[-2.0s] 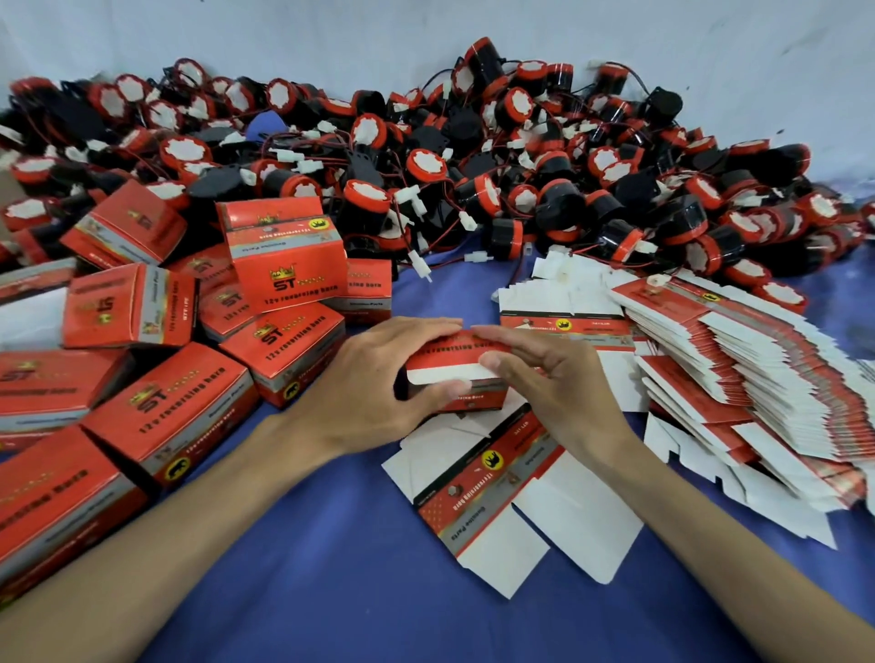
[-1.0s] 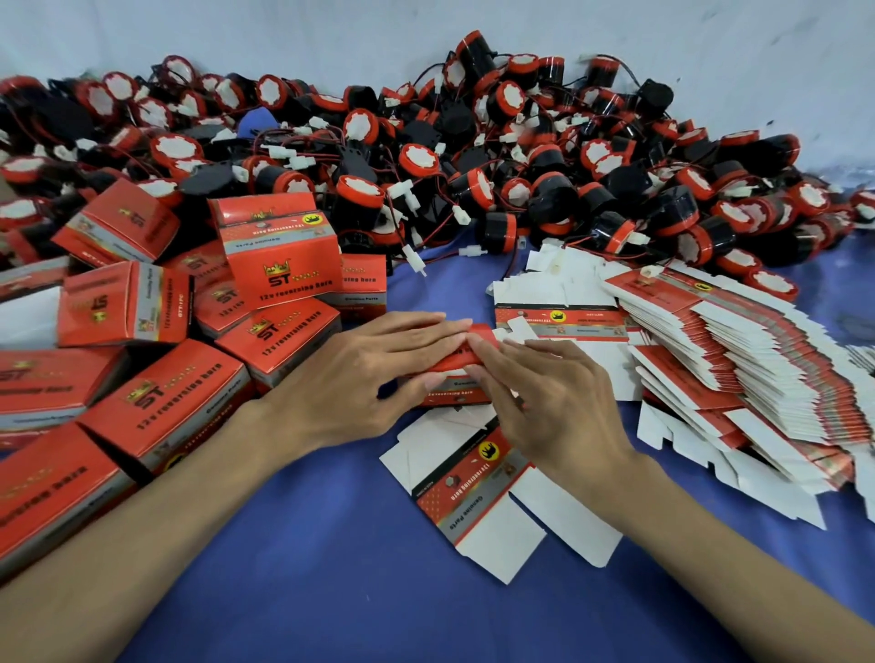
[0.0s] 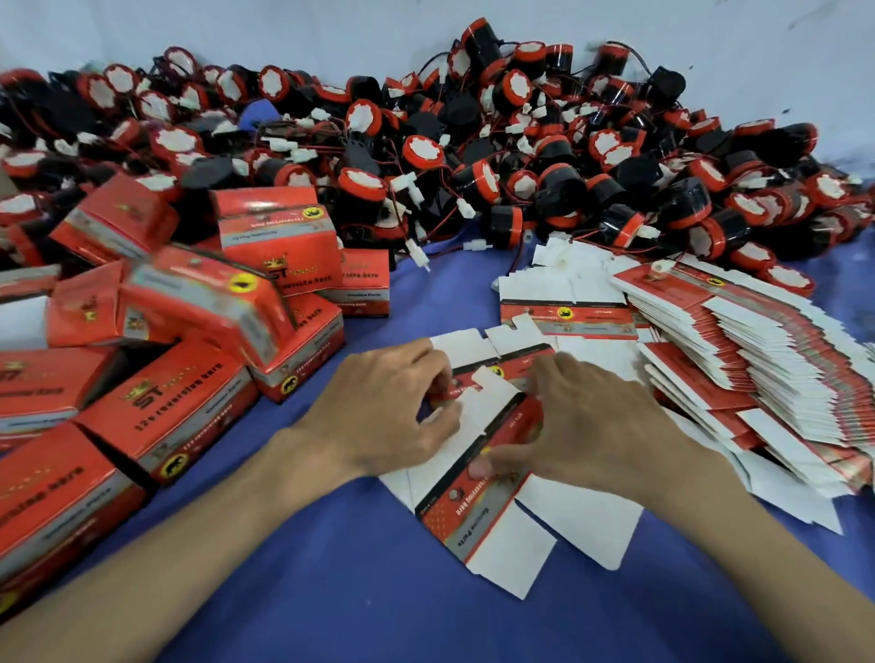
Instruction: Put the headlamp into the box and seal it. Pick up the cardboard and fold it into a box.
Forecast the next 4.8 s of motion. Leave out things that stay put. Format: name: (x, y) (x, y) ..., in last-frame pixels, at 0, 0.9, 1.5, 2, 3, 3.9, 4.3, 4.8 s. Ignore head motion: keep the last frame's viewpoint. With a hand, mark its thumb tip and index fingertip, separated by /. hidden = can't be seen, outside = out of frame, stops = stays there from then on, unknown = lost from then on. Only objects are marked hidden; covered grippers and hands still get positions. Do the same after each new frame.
red and white folding carton: (495, 472) (474, 402) (477, 444) (467, 424) (494, 353) (475, 388) (475, 393) (468, 399)
left hand: (462, 397)/(440, 394) (440, 332)/(459, 364) (447, 402)/(480, 390) (459, 401)/(473, 372) (451, 302)/(425, 275) (437, 311)/(467, 332) (455, 319)/(462, 351) (445, 328)/(463, 314)
right hand: (463, 456)/(520, 381) (491, 339)/(508, 289) (469, 373)/(483, 310) (445, 483)/(452, 323) (525, 332)/(551, 271) (512, 327)/(482, 329) (501, 322)/(497, 358) (477, 366)/(480, 306)

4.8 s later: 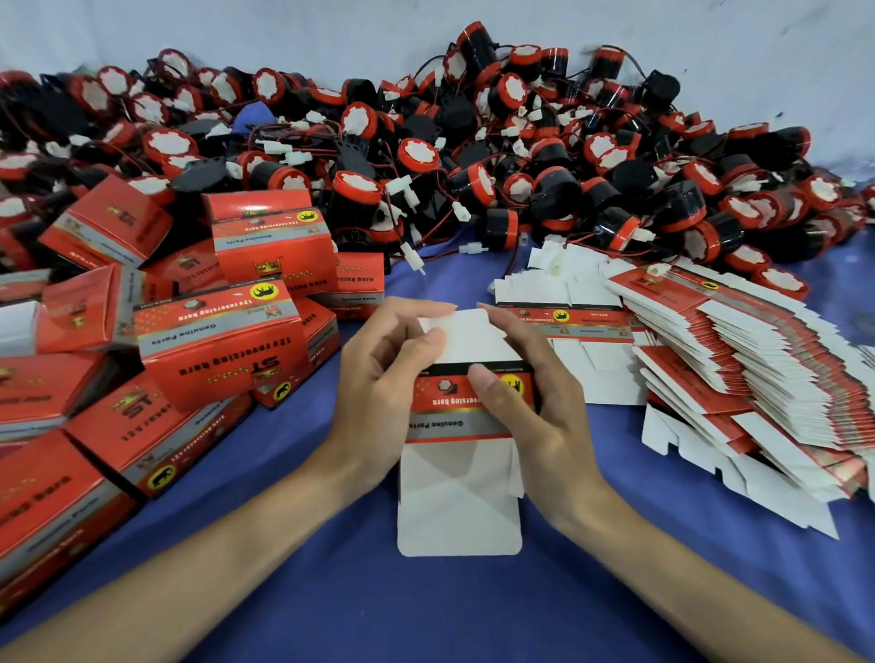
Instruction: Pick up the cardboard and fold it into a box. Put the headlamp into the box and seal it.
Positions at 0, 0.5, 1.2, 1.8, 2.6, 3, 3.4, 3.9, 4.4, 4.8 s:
red and white folding carton: (462, 406) (471, 408) (463, 422) (457, 330) (462, 355) (462, 341) (425, 332) (418, 344) stops
black and red wired headlamp: (499, 228) (499, 228) (499, 228) (499, 228) (499, 228) (499, 228) (491, 245) (483, 260) (491, 311) (504, 376)
left hand: (440, 333)/(458, 319) (506, 375)/(478, 371) (498, 396)/(500, 391) (412, 314)/(439, 303) (442, 346)/(459, 329) (507, 365)/(461, 303) (456, 359)/(400, 306) (420, 365)/(395, 308) stops
right hand: (471, 372)/(474, 311) (497, 343)/(488, 363) (480, 353)/(466, 373) (485, 353)/(487, 355) (474, 361)/(446, 373) (470, 370)/(464, 387) (426, 208)/(434, 222) (620, 294)/(611, 319) (450, 258)/(485, 272) (462, 331)/(463, 293)

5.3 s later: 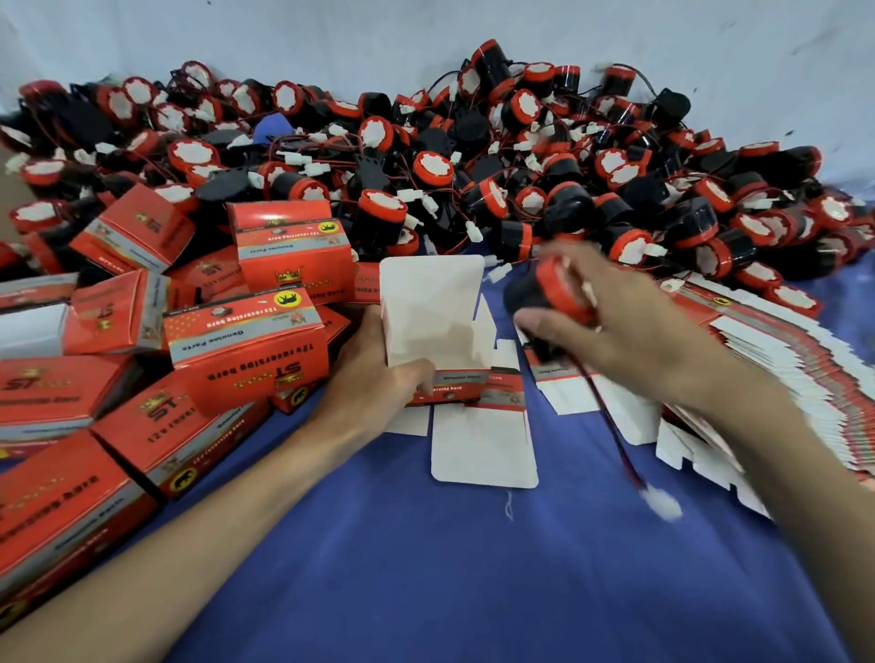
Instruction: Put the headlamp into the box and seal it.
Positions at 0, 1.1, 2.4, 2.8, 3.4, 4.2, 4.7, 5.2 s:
red and white folding carton: (437, 355) (441, 364) (433, 372) (431, 372) (445, 375) (435, 375) (441, 378) (451, 374)
black and red wired headlamp: (550, 298) (435, 357) hidden hidden (452, 361) (447, 364) (444, 365) hidden
left hand: (432, 378)/(420, 314) (445, 340)/(430, 315) (420, 376)/(439, 315) (422, 378)/(429, 330) (439, 327)/(445, 305) (393, 316)/(411, 295) (445, 328)/(440, 312) (466, 360)/(449, 334)
right hand: (517, 306)/(525, 254) (491, 332)/(468, 283) (432, 360)/(417, 356) (431, 359)/(421, 360) (485, 334)/(466, 340) (411, 362)/(412, 377) (458, 338)/(448, 340) (489, 328)/(496, 299)

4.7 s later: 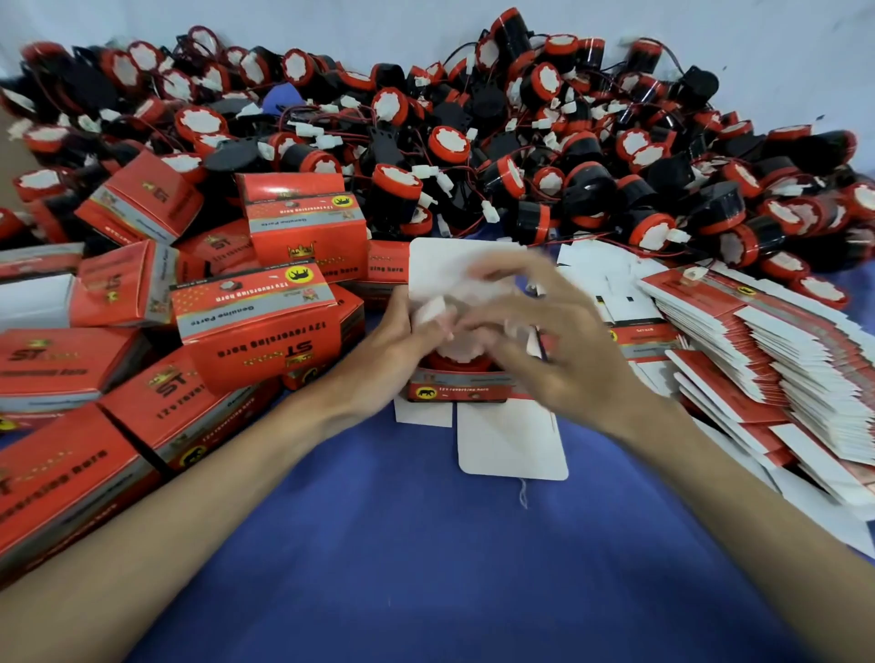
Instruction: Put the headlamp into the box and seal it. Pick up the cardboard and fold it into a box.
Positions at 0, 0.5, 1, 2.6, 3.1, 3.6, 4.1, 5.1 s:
red and white folding carton: (458, 362) (469, 358) (469, 366) (370, 198) (404, 330) (91, 379) stops
red and white folding carton: (506, 427) (506, 427) (506, 427) (506, 427) (506, 427) (467, 390) (505, 415) (505, 405)
left hand: (462, 311)/(457, 294) (484, 344)/(465, 317) (472, 348)/(481, 313) (399, 265)/(433, 217) (487, 391)/(456, 291) (446, 291)/(451, 276) (462, 333)/(447, 356) (395, 250)/(507, 312)
right hand: (477, 321)/(465, 323) (511, 311)/(517, 281) (491, 354)/(493, 311) (582, 307)/(579, 293) (495, 411)/(502, 340) (439, 472)/(448, 346) (539, 351)/(530, 294) (572, 310)/(566, 322)

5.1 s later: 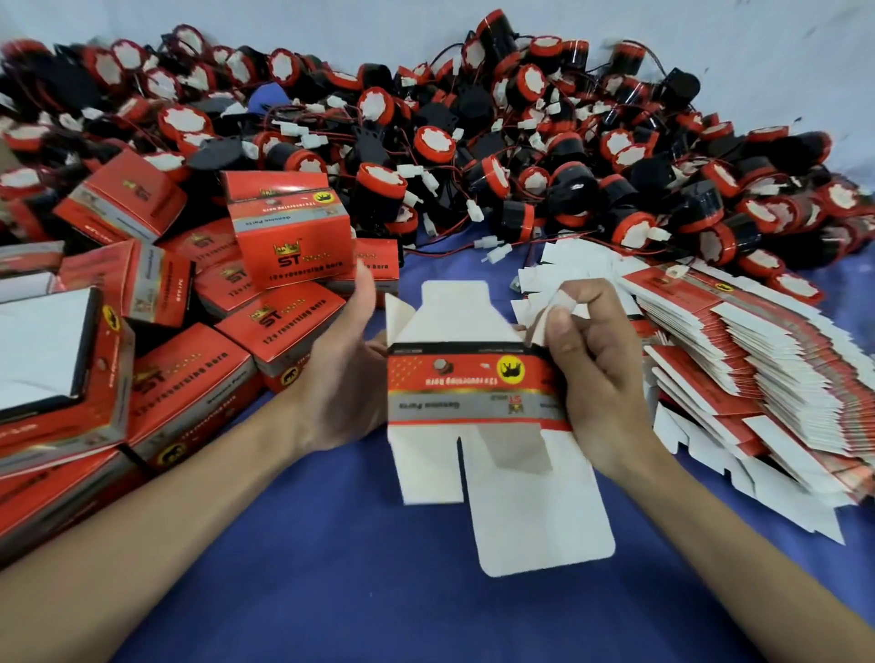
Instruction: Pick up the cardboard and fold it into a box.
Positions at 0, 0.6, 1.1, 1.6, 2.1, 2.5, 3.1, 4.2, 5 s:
red and white folding carton: (479, 396) (485, 352) (480, 361) (484, 377) (481, 383) (476, 397) (476, 413) (483, 327) (478, 343)
left hand: (374, 247)/(484, 306) (464, 309)/(444, 278) (454, 312)/(434, 277) (460, 316)/(479, 309) (454, 320)/(473, 331) (446, 332)/(478, 344) (478, 356)/(473, 390) (445, 322)/(477, 328) (499, 375)/(471, 285)
right hand: (549, 305)/(543, 316) (504, 325)/(533, 257) (512, 326)/(525, 274) (515, 320)/(497, 307) (507, 310)/(495, 358) (503, 325)/(473, 331) (503, 330)/(488, 381) (461, 339)/(460, 320) (484, 329)/(505, 345)

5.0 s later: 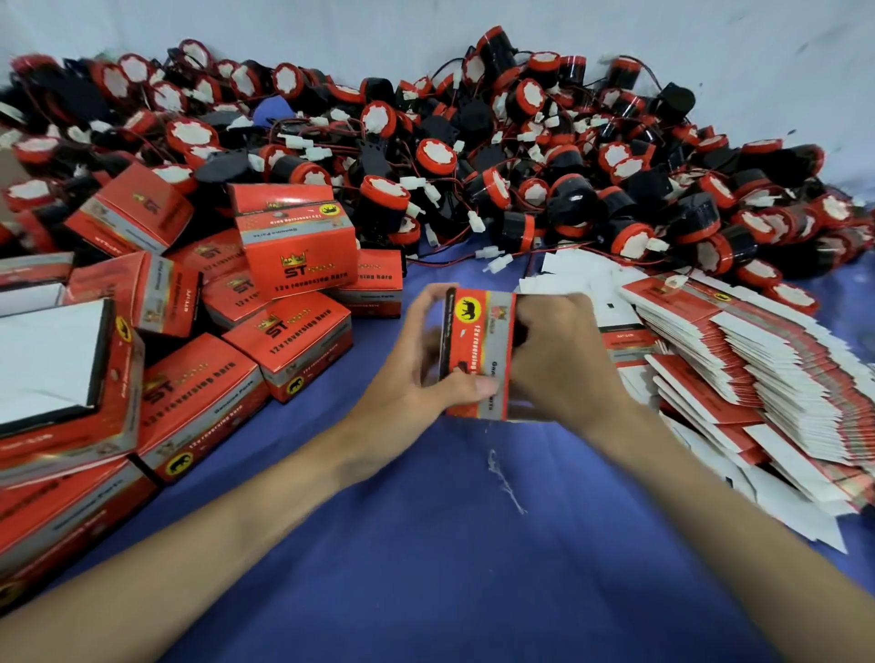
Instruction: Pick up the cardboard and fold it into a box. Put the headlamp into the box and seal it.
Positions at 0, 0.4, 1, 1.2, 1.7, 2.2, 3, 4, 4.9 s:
red and white folding carton: (481, 353) (440, 311) (447, 322) (452, 337) (452, 347) (440, 346) (448, 346) (472, 344) (472, 350)
black and red wired headlamp: (487, 190) (487, 190) (508, 296) (504, 298) (474, 238) (429, 340) (443, 342) (449, 334) hidden
left hand: (502, 384)/(474, 296) (455, 358)/(398, 281) (458, 366)/(406, 314) (453, 384)/(425, 305) (425, 376)/(427, 324) (414, 367)/(413, 323) (450, 340)/(434, 306) (480, 393)/(442, 274) (463, 350)/(454, 312)
right hand: (486, 339)/(508, 355) (455, 217)/(477, 241) (613, 357)/(572, 323) (493, 312)/(500, 276) (481, 256)/(473, 176) (460, 343)/(413, 302) (492, 346)/(449, 315) (440, 354)/(436, 337) (464, 350)/(468, 368)

